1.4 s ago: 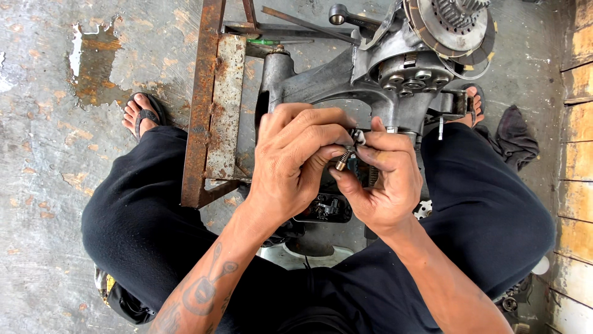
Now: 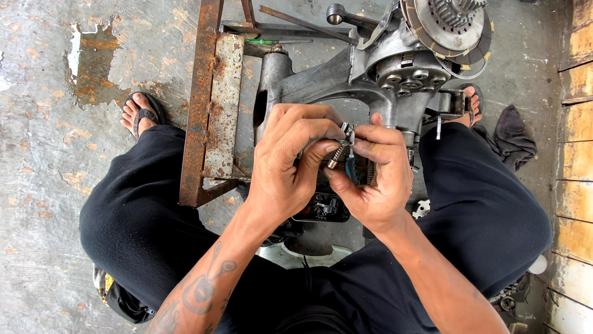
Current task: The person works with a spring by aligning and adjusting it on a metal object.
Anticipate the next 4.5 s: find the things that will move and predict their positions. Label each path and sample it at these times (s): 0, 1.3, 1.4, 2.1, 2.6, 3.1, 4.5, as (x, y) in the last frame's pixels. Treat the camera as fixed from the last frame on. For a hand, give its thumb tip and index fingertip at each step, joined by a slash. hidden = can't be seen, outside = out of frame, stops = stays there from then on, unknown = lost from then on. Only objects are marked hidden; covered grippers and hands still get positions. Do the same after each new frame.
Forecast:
small metal part with coil spring: (343, 144) (338, 137) (334, 135) (343, 143) (350, 140) (356, 149) (345, 129)
left hand: (327, 138)/(338, 138) (325, 132)/(334, 130) (321, 130)/(332, 128) (334, 136)/(342, 135) (333, 138)/(345, 139) (340, 152)/(354, 153) (331, 117)/(343, 122)
right hand: (328, 166)/(357, 147) (333, 169)/(359, 130) (334, 171)/(370, 116) (325, 165)/(341, 140) (331, 160)/(350, 148) (335, 170)/(353, 155) (326, 154)/(354, 130)

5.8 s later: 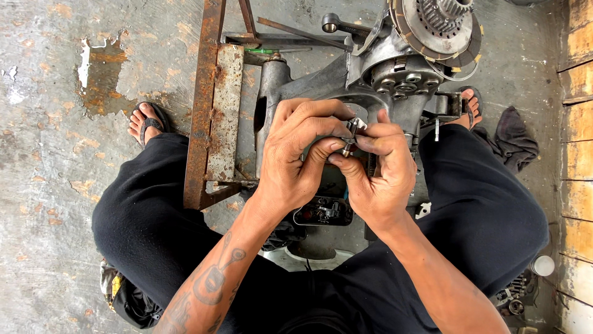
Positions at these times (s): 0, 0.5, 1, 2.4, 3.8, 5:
small metal part with coil spring: (353, 135) (348, 141) (341, 139) (362, 147) (374, 166) (344, 141)
left hand: (343, 136)/(351, 136) (342, 136)/(350, 136) (331, 132)/(340, 129) (358, 159)/(365, 159) (361, 171)/(363, 169) (333, 136)/(338, 133)
right hand: (332, 153)/(359, 146) (326, 160)/(358, 146) (325, 165)/(360, 126) (346, 142)/(350, 138) (385, 140)/(373, 139) (332, 171)/(361, 136)

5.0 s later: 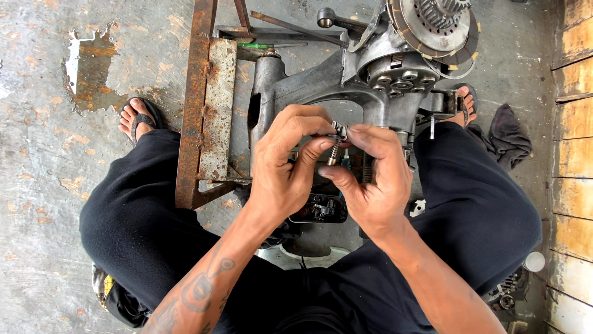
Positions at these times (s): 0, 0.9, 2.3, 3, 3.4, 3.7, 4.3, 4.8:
small metal part with coil spring: (337, 141) (344, 142) (339, 142) (339, 126) (334, 140) (324, 147) (333, 164) (333, 149)
left hand: (326, 137)/(331, 133) (331, 145)/(339, 144) (323, 146)/(337, 138) (336, 128)/(326, 88) (334, 153)/(331, 127) (326, 157)/(323, 134) (337, 173)/(336, 158) (331, 162)/(333, 142)
right hand: (326, 172)/(355, 136) (339, 161)/(359, 154) (328, 170)/(356, 147) (347, 135)/(342, 136) (351, 139)/(350, 137) (337, 148)/(331, 144) (341, 163)/(344, 158) (344, 155)/(342, 158)

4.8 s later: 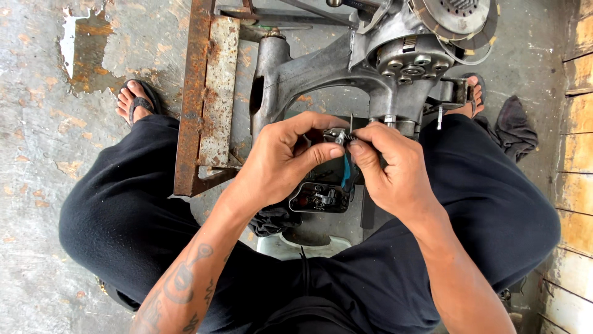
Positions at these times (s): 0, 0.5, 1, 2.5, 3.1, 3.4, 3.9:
small metal part with coil spring: (341, 136) (338, 146) (330, 156) (337, 169) (333, 159) (335, 157) (336, 154)
left hand: (339, 150)/(341, 129) (338, 157)/(341, 132) (332, 166)/(329, 156) (336, 176)/(341, 164) (333, 173)/(333, 139) stops
right hand: (352, 143)/(349, 146) (358, 142)/(347, 166) (348, 152)/(336, 181) (347, 165)/(350, 184) (345, 164)/(346, 169) (350, 155)/(346, 186) (350, 157)/(350, 188)

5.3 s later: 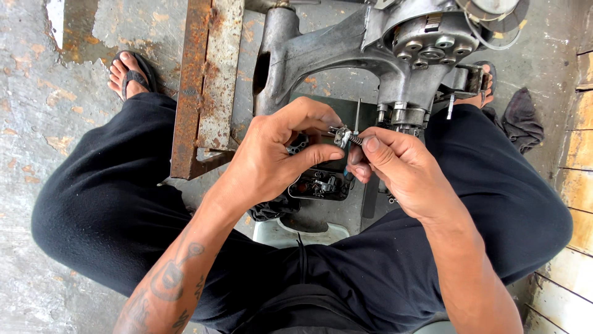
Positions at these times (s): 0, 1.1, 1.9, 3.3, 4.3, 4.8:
small metal part with coil spring: (346, 136) (353, 140) (351, 138) (334, 138) stops
left hand: (342, 154)/(335, 123) (350, 157)/(347, 134) (357, 152)/(343, 152) (336, 153)/(337, 130) (338, 151)/(341, 135) (341, 149)/(342, 134)
right hand: (366, 140)/(353, 162) (373, 142)/(363, 164) (364, 146)/(352, 158) (357, 139)/(355, 169) (352, 147)/(346, 168) (359, 141)/(353, 156)

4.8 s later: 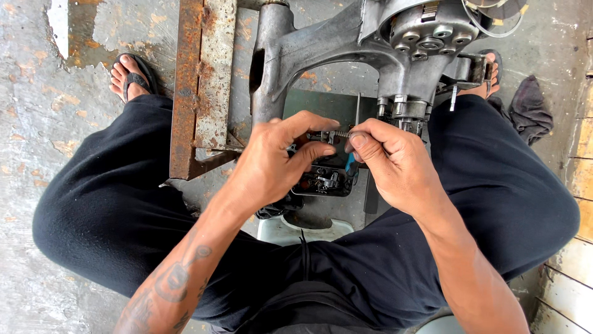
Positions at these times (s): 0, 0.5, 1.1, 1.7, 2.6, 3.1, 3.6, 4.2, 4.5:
small metal part with coil spring: (331, 136) (336, 126) (338, 135) (342, 133) (329, 131) (337, 128) (338, 139) (336, 115) (332, 107)
left hand: (335, 145)/(336, 130) (335, 140)/(336, 113) (322, 133)/(339, 133) (341, 145)/(342, 126) (337, 147)/(337, 118) (339, 144)/(334, 123) (340, 153)/(339, 138) (339, 126)/(337, 114) (332, 116)/(323, 93)
right hand: (354, 137)/(349, 152) (363, 124)/(349, 140) (359, 137)/(347, 149) (359, 128)/(348, 136) (354, 134)/(341, 146) (362, 128)/(349, 138) (352, 135)/(346, 142) (345, 133)/(343, 151) (343, 125)/(335, 140)

